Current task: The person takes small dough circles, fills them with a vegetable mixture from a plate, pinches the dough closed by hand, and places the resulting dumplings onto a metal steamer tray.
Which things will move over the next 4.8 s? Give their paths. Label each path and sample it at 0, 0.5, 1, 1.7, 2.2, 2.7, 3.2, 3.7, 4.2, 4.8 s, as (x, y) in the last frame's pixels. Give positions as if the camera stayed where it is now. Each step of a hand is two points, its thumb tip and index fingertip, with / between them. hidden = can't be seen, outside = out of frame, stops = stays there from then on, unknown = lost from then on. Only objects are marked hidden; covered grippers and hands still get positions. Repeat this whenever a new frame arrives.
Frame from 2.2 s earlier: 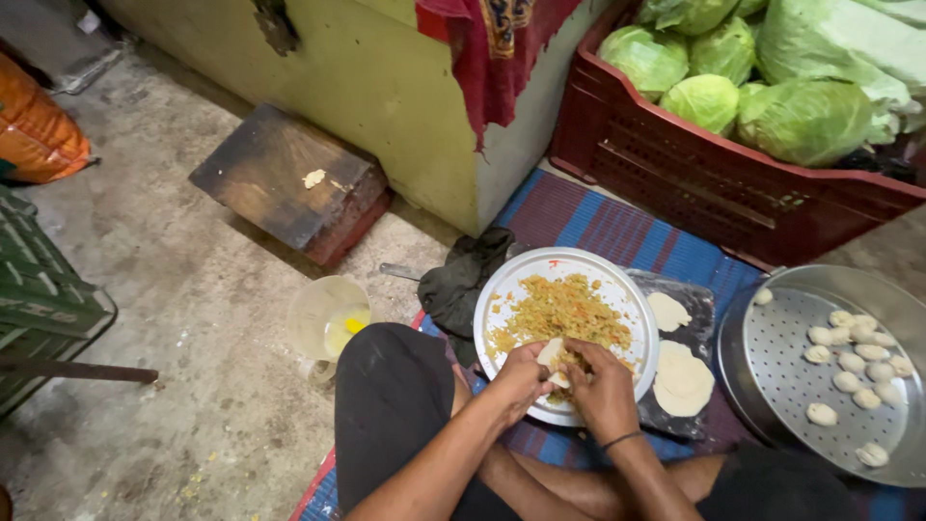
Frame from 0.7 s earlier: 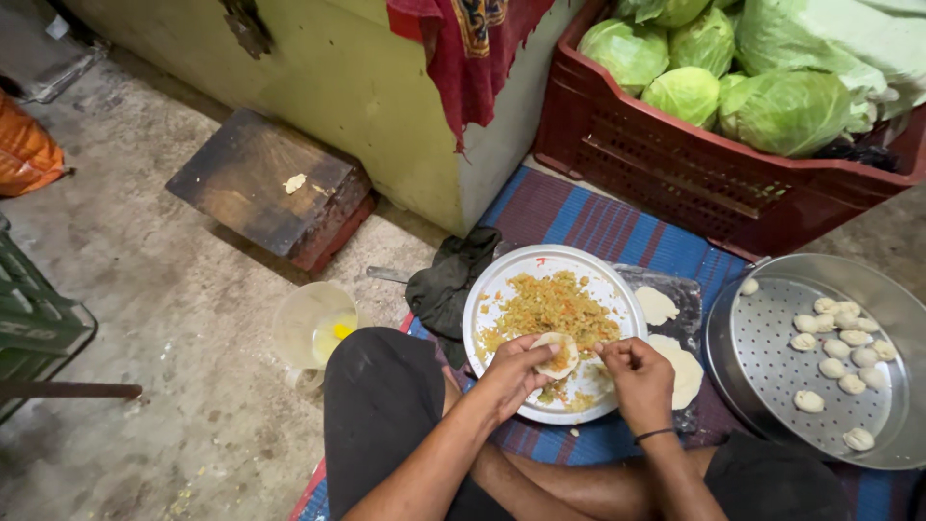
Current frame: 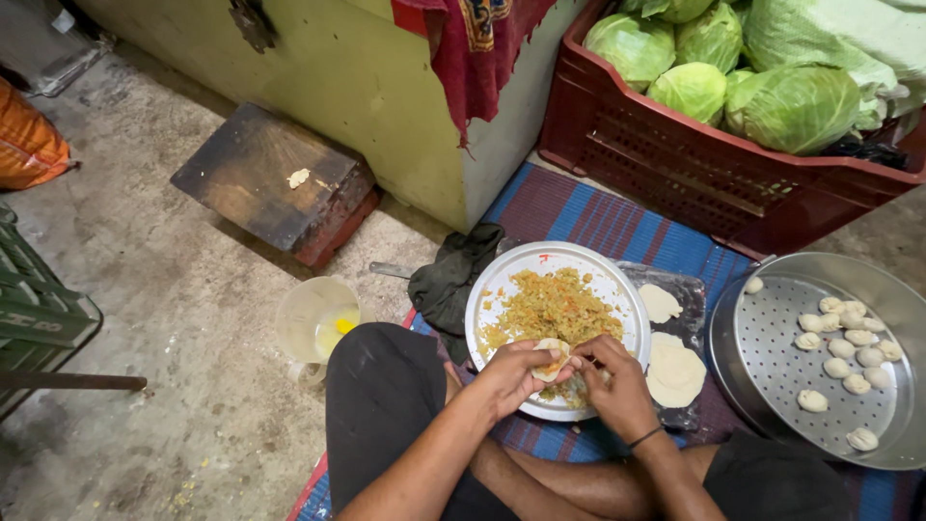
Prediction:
dough wrapper dumpling: (553, 360) (551, 367) (554, 367) (559, 371) (567, 372) (574, 371) (583, 370) (578, 363) (577, 349) (553, 348)
left hand: (553, 353)/(562, 348) (555, 354)/(566, 356) (554, 358)/(564, 356) (560, 367)/(570, 358) (561, 362)/(570, 356) (564, 358)/(572, 346) (579, 369)/(582, 356) (569, 360)/(575, 348) (560, 349)/(568, 317) (545, 328)/(559, 341)
right hand: (578, 363)/(578, 357) (582, 365)/(578, 357) (582, 367)/(582, 362) (587, 373)/(584, 369) (584, 371)/(583, 357) (589, 365)/(590, 360) (593, 365)/(591, 356) (585, 361)/(583, 352) (590, 347)/(591, 340) (568, 359)/(566, 351)

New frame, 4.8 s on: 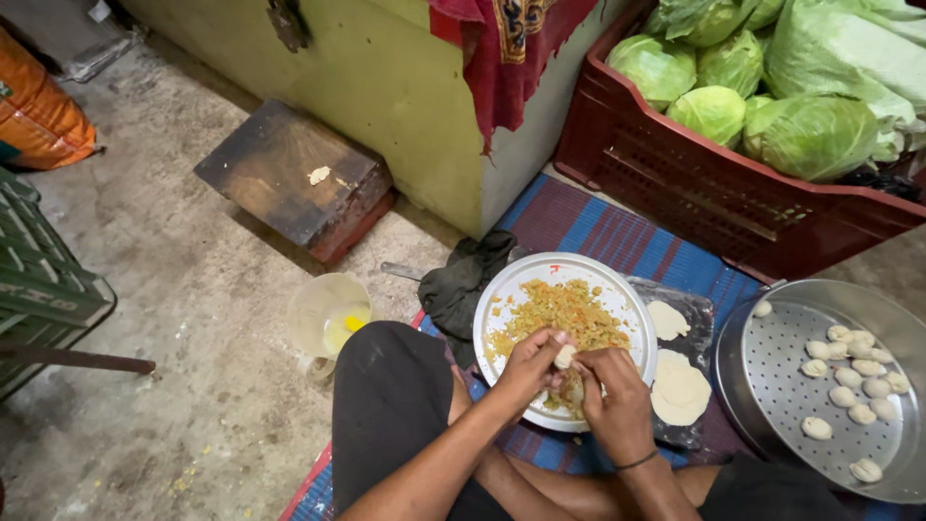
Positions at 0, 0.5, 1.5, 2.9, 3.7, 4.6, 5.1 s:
dough wrapper dumpling: (564, 356) (600, 370) (780, 388) stops
dough wrapper dumpling: (666, 320) (666, 320) (686, 309) (554, 357) (553, 354) (561, 363) (556, 363)
left hand: (559, 336)/(571, 350) (551, 325)/(562, 349) (574, 345)/(580, 358) (550, 354)/(562, 339) (556, 345)/(562, 333) (567, 366)/(571, 349) (564, 360)/(571, 347)
right hand: (581, 367)/(580, 360) (615, 375)/(612, 362) (689, 310)/(689, 299) (572, 363)/(566, 346) (567, 372)/(577, 350) (610, 366)/(593, 348) (583, 378)/(584, 358)

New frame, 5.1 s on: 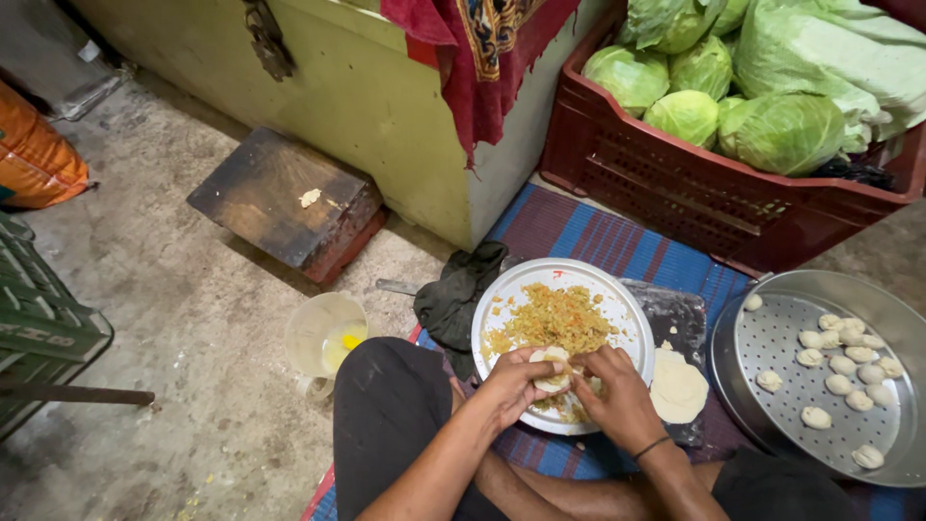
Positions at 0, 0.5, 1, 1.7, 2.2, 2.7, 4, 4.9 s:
left hand: (557, 365)/(563, 352) (554, 361)/(561, 350) (563, 372)/(565, 354) (566, 373)/(570, 360) (567, 368)/(574, 361) (569, 370)/(577, 365) (560, 356)/(576, 354) (565, 361)/(577, 362)

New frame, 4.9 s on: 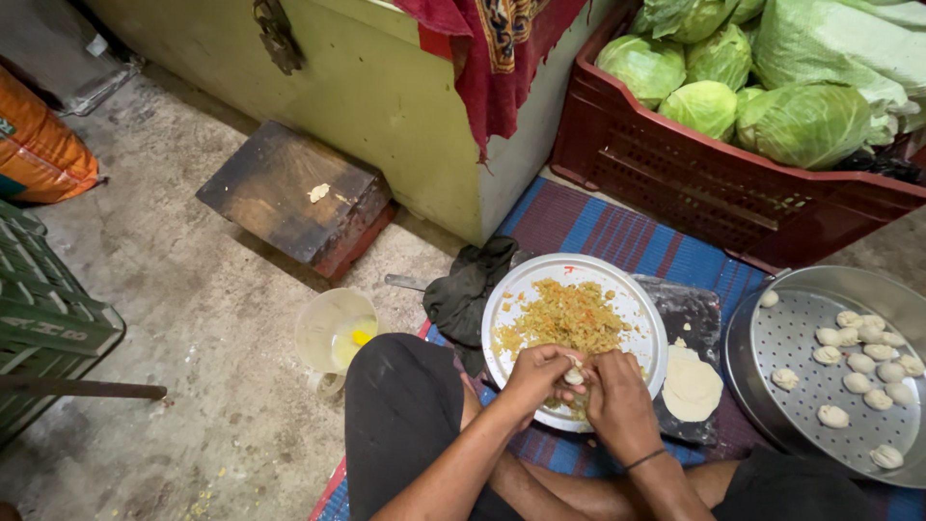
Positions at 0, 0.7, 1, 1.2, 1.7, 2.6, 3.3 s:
left hand: (572, 359)/(584, 360) (574, 370)/(589, 355) (579, 362)/(594, 349) (580, 361)/(598, 350) (571, 346)/(593, 362) (571, 344)/(577, 378) (581, 354)/(572, 346)
right hand: (594, 376)/(593, 366) (600, 373)/(595, 365) (605, 367)/(602, 358) (604, 367)/(606, 354) (604, 365)/(601, 353) (574, 377)/(576, 372) (569, 389)/(566, 371)

